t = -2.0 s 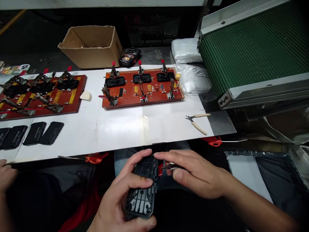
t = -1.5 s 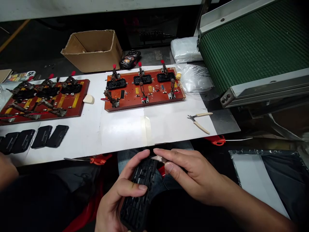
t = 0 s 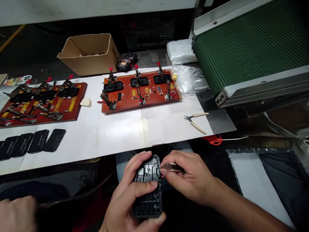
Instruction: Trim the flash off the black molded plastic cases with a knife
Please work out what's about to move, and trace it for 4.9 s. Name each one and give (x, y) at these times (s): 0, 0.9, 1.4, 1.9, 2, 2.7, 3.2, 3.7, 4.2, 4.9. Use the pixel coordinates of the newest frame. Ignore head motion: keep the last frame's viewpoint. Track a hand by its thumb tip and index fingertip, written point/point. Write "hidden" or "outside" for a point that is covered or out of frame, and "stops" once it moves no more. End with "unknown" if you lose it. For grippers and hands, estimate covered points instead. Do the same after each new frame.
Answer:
black molded plastic case: (148, 187) (163, 173) (160, 181) (153, 174) (160, 173) (165, 171) (156, 173) (143, 182) (144, 184) (145, 186)
craft knife with cream handle: (176, 168) (178, 156) (182, 156) (184, 158) (186, 159) (180, 167) (178, 147) (162, 181) stops
left hand: (159, 210)/(157, 189) (161, 208)/(154, 166) (158, 177)/(163, 181) (150, 174)/(154, 170) (155, 184)/(160, 167) (168, 181)/(160, 157) (151, 171)/(149, 152) (128, 184)/(134, 150) (127, 185)/(131, 151) (130, 187)/(139, 152)
right hand: (164, 172)/(163, 171) (166, 163)/(165, 164) (169, 162)/(168, 165) (172, 162)/(176, 161) (173, 164)/(171, 160) (168, 174)/(171, 176) (177, 154)/(168, 143) (174, 176)/(150, 172) (165, 193)/(142, 192) (167, 189)/(151, 195)

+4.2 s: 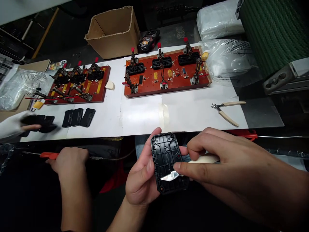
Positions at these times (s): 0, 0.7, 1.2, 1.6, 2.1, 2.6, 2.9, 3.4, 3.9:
black molded plastic case: (169, 163) (171, 166) (177, 191) (173, 187) (175, 190) (175, 190) (173, 185) (173, 178) (174, 172)
craft knife with cream handle: (196, 164) (193, 165) (188, 161) (190, 167) (189, 166) (191, 162) (190, 166) (193, 161) (199, 176)
left hand: (155, 161)/(154, 132) (158, 163)/(162, 134) (165, 174)/(183, 147) (162, 165)/(180, 147) (164, 168)/(187, 152) (163, 169)/(184, 147) (159, 165)/(179, 146) unknown
right hand: (194, 176)/(172, 170) (197, 172)/(180, 174) (195, 168)/(176, 167) (201, 172)/(177, 176) (198, 171)/(179, 176) (199, 165)/(176, 169) (195, 171)/(177, 176) (197, 162)/(176, 164) (184, 164)/(179, 166)

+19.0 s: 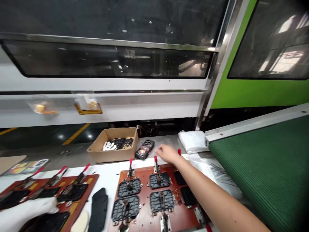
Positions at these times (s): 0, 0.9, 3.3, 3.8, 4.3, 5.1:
black molded plastic case: (181, 177) (181, 177) (194, 165) outside outside outside
left hand: (126, 210)/(124, 199) (88, 206)/(101, 212) unknown
right hand: (161, 147)/(164, 149) (125, 169)/(129, 170) (201, 175)/(203, 175) outside outside unknown

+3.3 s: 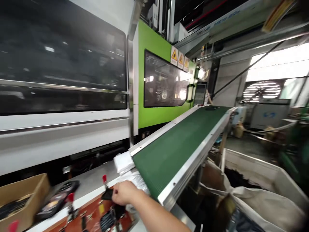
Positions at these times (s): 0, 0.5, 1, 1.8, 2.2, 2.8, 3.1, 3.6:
black molded plastic case: (110, 195) outside outside stops
right hand: (111, 201)/(113, 201) outside outside unknown

